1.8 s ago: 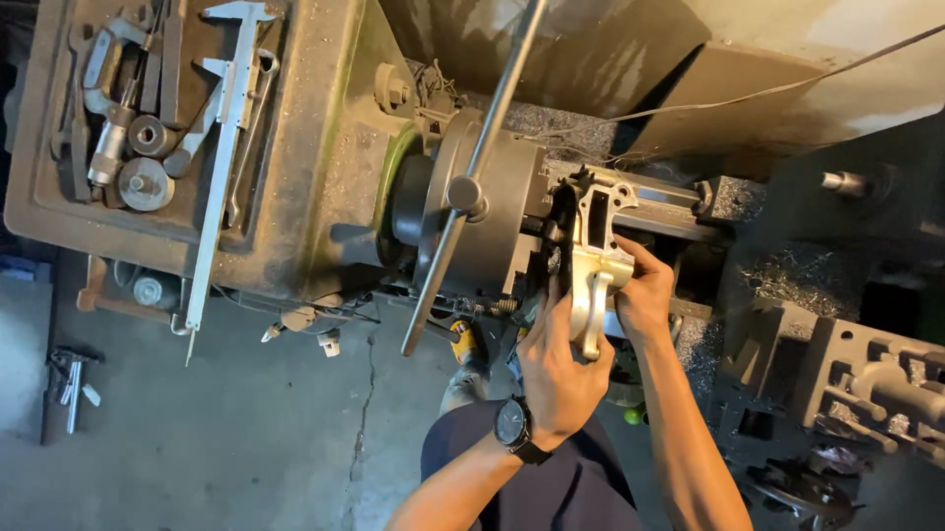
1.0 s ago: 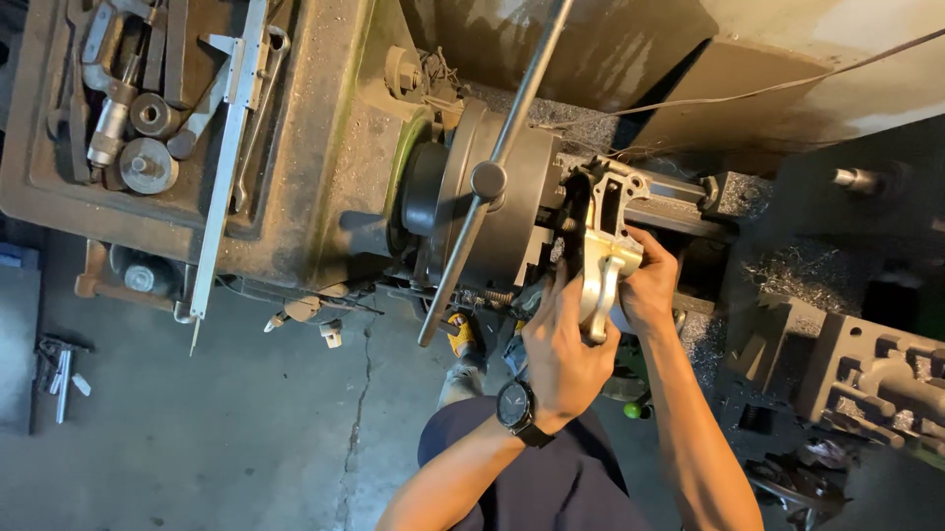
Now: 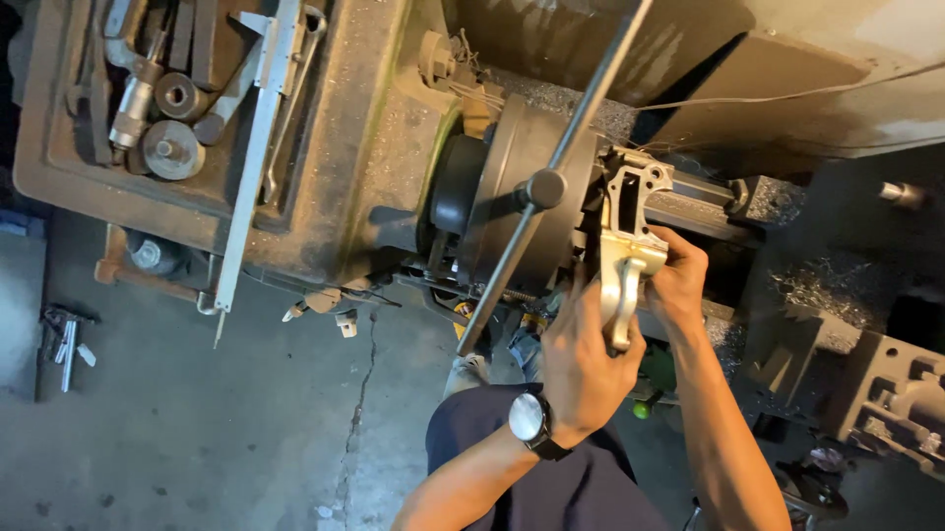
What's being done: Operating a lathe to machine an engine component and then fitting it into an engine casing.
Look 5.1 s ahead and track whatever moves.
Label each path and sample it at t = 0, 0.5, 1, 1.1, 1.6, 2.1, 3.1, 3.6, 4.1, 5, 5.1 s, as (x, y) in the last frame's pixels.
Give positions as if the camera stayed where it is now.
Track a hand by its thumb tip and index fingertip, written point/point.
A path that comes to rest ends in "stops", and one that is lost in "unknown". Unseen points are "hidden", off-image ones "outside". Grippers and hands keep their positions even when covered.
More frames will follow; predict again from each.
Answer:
aluminium engine casing half: (629, 248) (629, 250) (680, 265) (688, 262) (725, 265) (756, 272) (765, 196) (695, 226) (578, 185) (623, 224) (632, 229)
round steel lathe chuck: (529, 204) (529, 204) (529, 204) (529, 204) (529, 204) (529, 204) (529, 204) (529, 204) (525, 224) (517, 191) (517, 191)
left hand: (631, 319)/(603, 279) (551, 374)/(541, 353) (586, 334)/(606, 308) (610, 331)/(633, 300) (621, 313)/(651, 259) (672, 261)/(688, 204) (647, 234)/(663, 195) (570, 351)/(569, 330) (538, 331)/(527, 302) (482, 343)/(484, 322) (453, 363)/(449, 335)
right hand: (634, 253)/(639, 229) (630, 249)/(637, 226) (624, 248)/(627, 223) (626, 245)/(626, 223) (628, 230)/(629, 211) (638, 226)/(639, 209) (598, 254)/(632, 182) (608, 260)/(635, 203) (591, 279)/(602, 246) (585, 282)/(600, 238) (587, 280)/(602, 235)

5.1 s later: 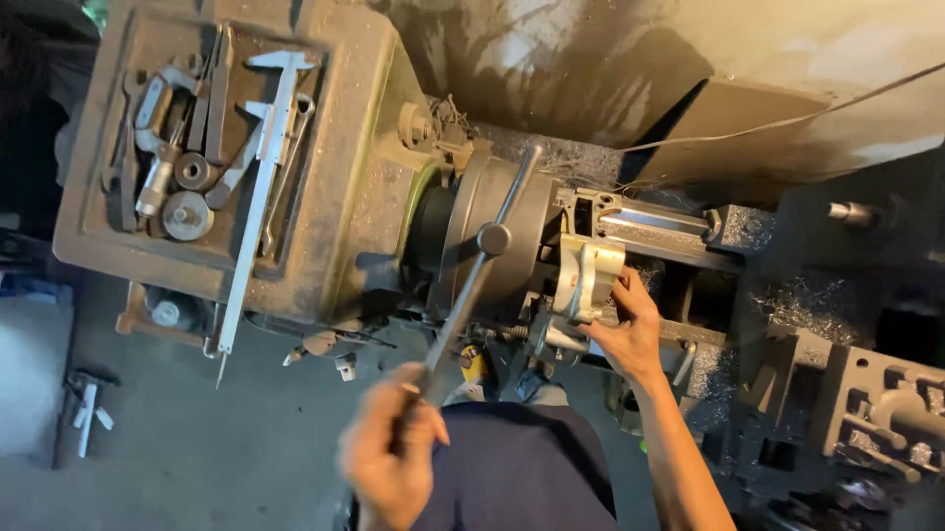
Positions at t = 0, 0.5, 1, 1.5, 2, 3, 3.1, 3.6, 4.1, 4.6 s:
aluminium engine casing half: (588, 273) (625, 273) (638, 272) (643, 295) (711, 468) (711, 468) (711, 468) (711, 468) (711, 468) (818, 486)
T-handle chuck key: (493, 239) (465, 186) (477, 158) (605, 173) (650, 206) (596, 335) (582, 519) (532, 380) hidden hidden
round steel lathe chuck: (499, 239) (499, 239) (499, 239) (546, 262) (623, 381) stops
left hand: (436, 400)/(432, 372) (269, 91)/(286, 96) (290, 68)/(310, 66) (578, 227)/(522, 159) (635, 173)/(620, 162) (550, 321)/(527, 288) (523, 448)/(533, 391) (541, 356)/(535, 346) (502, 393)/(497, 379) (629, 417)/(581, 408)
right hand: (579, 319)/(591, 275) (575, 311)/(600, 258) (575, 312)/(609, 251) (591, 333)/(647, 276) (732, 430)/(733, 421) (716, 363)/(740, 325) (683, 468)/(692, 445) outside/(675, 526) (704, 444)/(701, 428) (644, 319)/(635, 301)

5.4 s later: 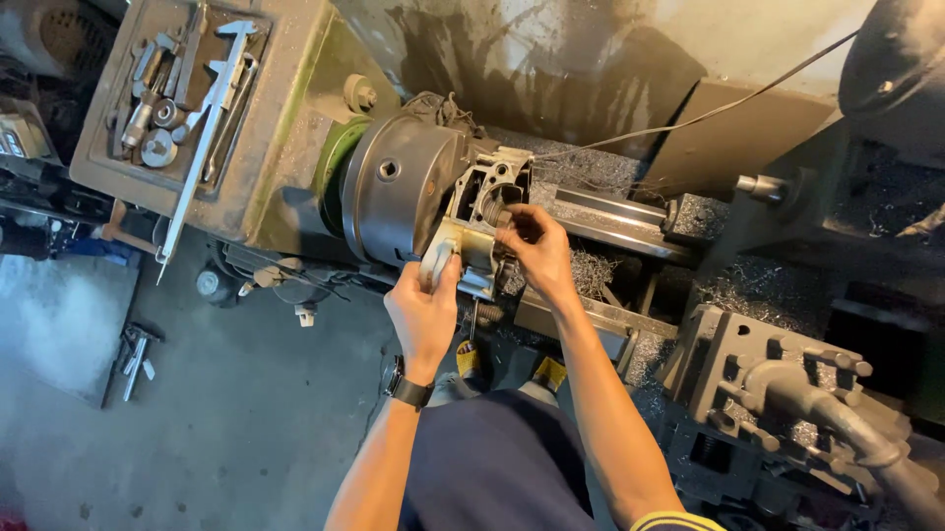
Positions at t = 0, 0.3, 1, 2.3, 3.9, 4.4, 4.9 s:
aluminium engine casing half: (475, 229) (471, 229) (469, 234) (476, 247) hidden hidden (276, 430)
thick round steel spacer: (499, 207) (499, 207) (499, 207) (514, 215) (104, 135) (121, 112) (121, 112)
steel hex nut: (508, 220) (500, 219) (498, 225) (524, 229) hidden hidden (83, 104)
left hand: (454, 259)/(447, 273) (443, 255)/(436, 265) (437, 262)/(425, 283) (462, 269)/(451, 286) unknown
right hand: (497, 229)/(506, 214) (488, 234)/(498, 211) (491, 235)/(497, 215) (510, 238)/(515, 216) (118, 159)/(151, 109) (189, 54)/(188, 49) (117, 108)/(120, 97)

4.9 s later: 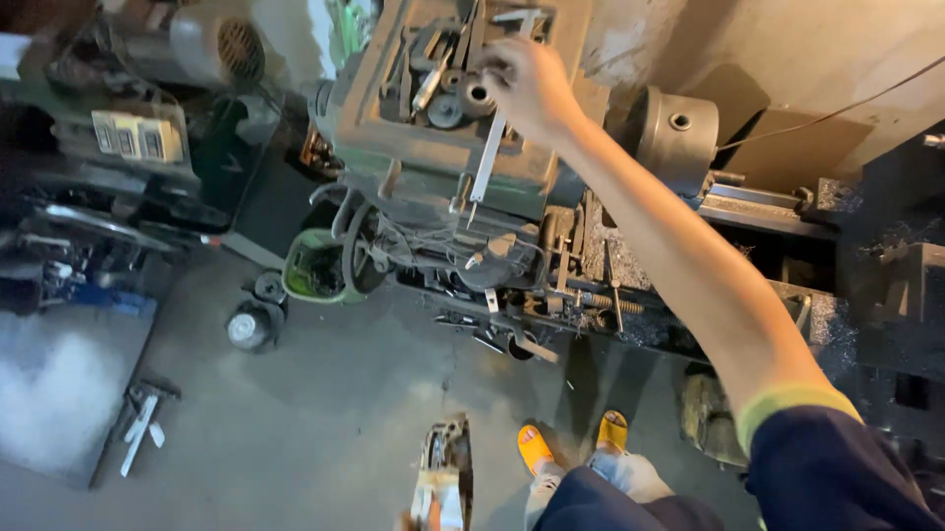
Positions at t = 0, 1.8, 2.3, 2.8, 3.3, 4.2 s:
aluminium engine casing half: (444, 472) (454, 407) (459, 464) (461, 397) stops
T-handle chuck key: (613, 288) (613, 288) (613, 288) (613, 288) (663, 271) (818, 202)
round steel lathe chuck: (679, 140) (679, 140) (679, 140) (679, 140) (679, 140) (645, 97)
steel hex nut: (495, 71) hidden hidden hidden outside outside
left hand: (436, 498)/(429, 493) (457, 423)/(457, 438) (467, 522)/(472, 530) (541, 479)/(538, 484) (701, 311)/(677, 313) outside

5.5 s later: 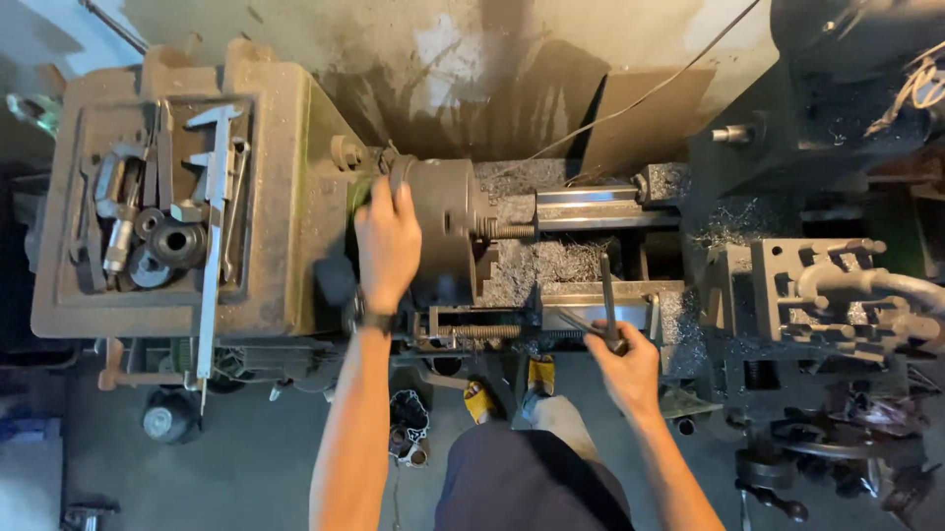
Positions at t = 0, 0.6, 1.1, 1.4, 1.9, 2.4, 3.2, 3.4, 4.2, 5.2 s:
T-handle chuck key: (610, 333) (579, 171) (549, 116) (542, 116) (611, 315) (602, 372) (609, 372) (619, 345) (570, 227) (597, 178)
round steel lathe chuck: (436, 229) (436, 220) (440, 216) (440, 213) (435, 231) (421, 222) (438, 206) (429, 213) (424, 229) (428, 212)
left hand: (408, 193)/(397, 191) (407, 180)/(382, 155) (405, 160)/(395, 154) (405, 158)/(399, 155) (414, 150)/(407, 164) (396, 254)/(371, 237) (410, 127)/(405, 145) (397, 233)/(377, 215) (384, 178)/(380, 169) (399, 144)/(383, 170)
right hand: (591, 335)/(598, 324) (560, 171)/(592, 174) (530, 140)/(552, 128) (528, 139)/(546, 128) (585, 306)/(599, 323) (576, 367)/(588, 373) (584, 362)/(594, 368) (591, 341)/(603, 346) (549, 220)/(574, 226) (571, 161)/(599, 176)

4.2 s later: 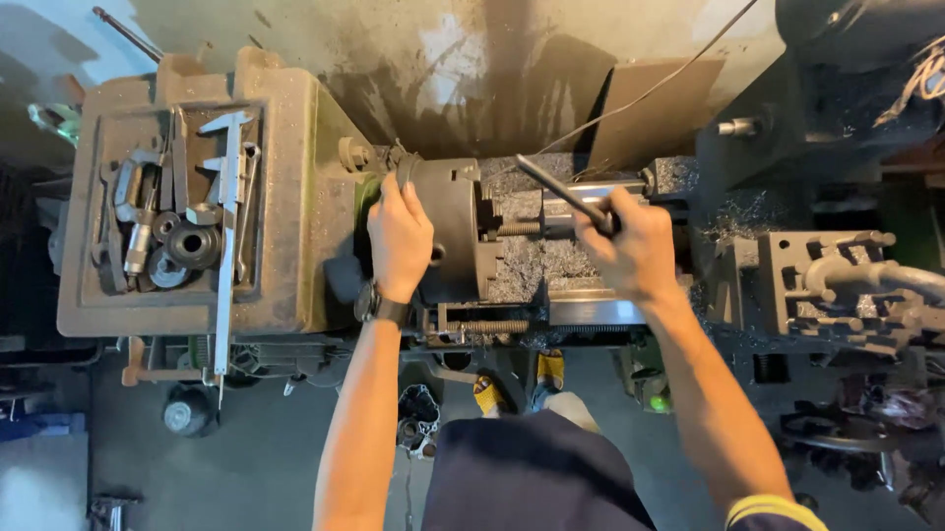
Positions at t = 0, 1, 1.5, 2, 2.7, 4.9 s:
T-handle chuck key: (602, 221) (630, 171) (669, 245) (620, 246) (322, 146) (332, 149)
round steel lathe chuck: (446, 229) (446, 211) (440, 212) (454, 212) (391, 219) (391, 219)
left hand: (409, 180)/(404, 172) (420, 146)/(403, 173) (426, 304)/(411, 286) (420, 170)/(405, 146) (310, 194)/(286, 156) (314, 185)/(311, 184)
right hand: (578, 215)/(603, 220) (600, 156)/(629, 170) (640, 232)/(657, 244) (571, 230)/(584, 223) (359, 134)/(366, 125) (816, 466)/(832, 465)

